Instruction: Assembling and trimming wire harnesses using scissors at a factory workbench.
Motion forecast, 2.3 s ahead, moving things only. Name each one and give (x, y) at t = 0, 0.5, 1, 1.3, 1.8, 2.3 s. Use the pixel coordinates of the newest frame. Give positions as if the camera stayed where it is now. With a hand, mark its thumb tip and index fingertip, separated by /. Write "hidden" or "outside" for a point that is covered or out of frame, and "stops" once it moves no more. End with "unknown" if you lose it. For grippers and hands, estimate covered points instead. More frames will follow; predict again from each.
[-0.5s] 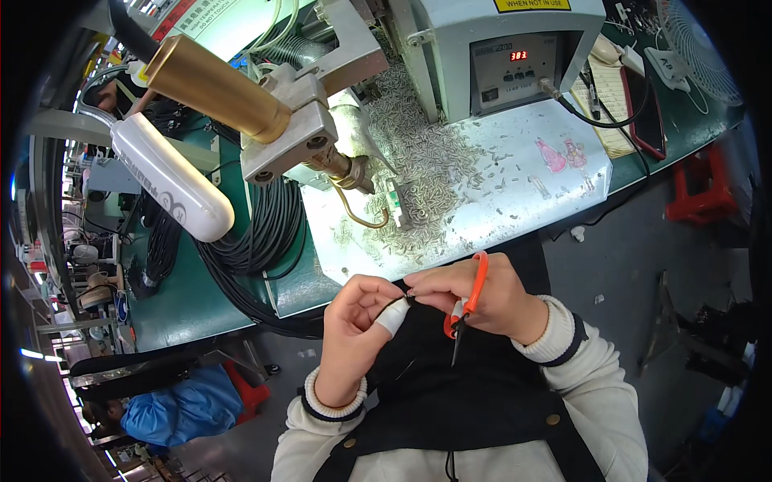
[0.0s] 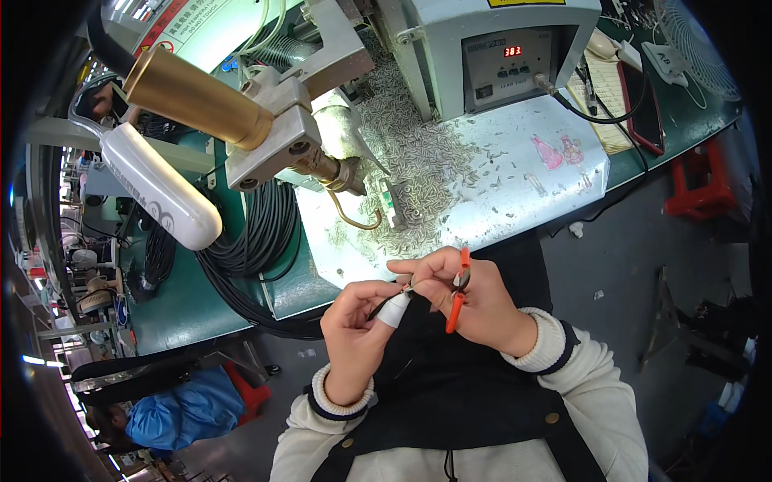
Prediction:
orange-handled scissors: (460, 289) (425, 308) (454, 234) (408, 188) (402, 190) (433, 217)
black cable with stripped end: (399, 293) (384, 296) (364, 220) (368, 215) (357, 281) (380, 242)
left hand: (400, 301)/(390, 286) (388, 301)/(378, 287) (362, 222)/(367, 217) (365, 214)/(369, 211) (364, 221)/(357, 222) (371, 250)/(373, 241)
right hand: (416, 287)/(423, 284) (402, 322)/(432, 304) (416, 239)/(432, 251) (391, 197)/(404, 208) (390, 199)/(396, 206) (402, 227)/(412, 234)

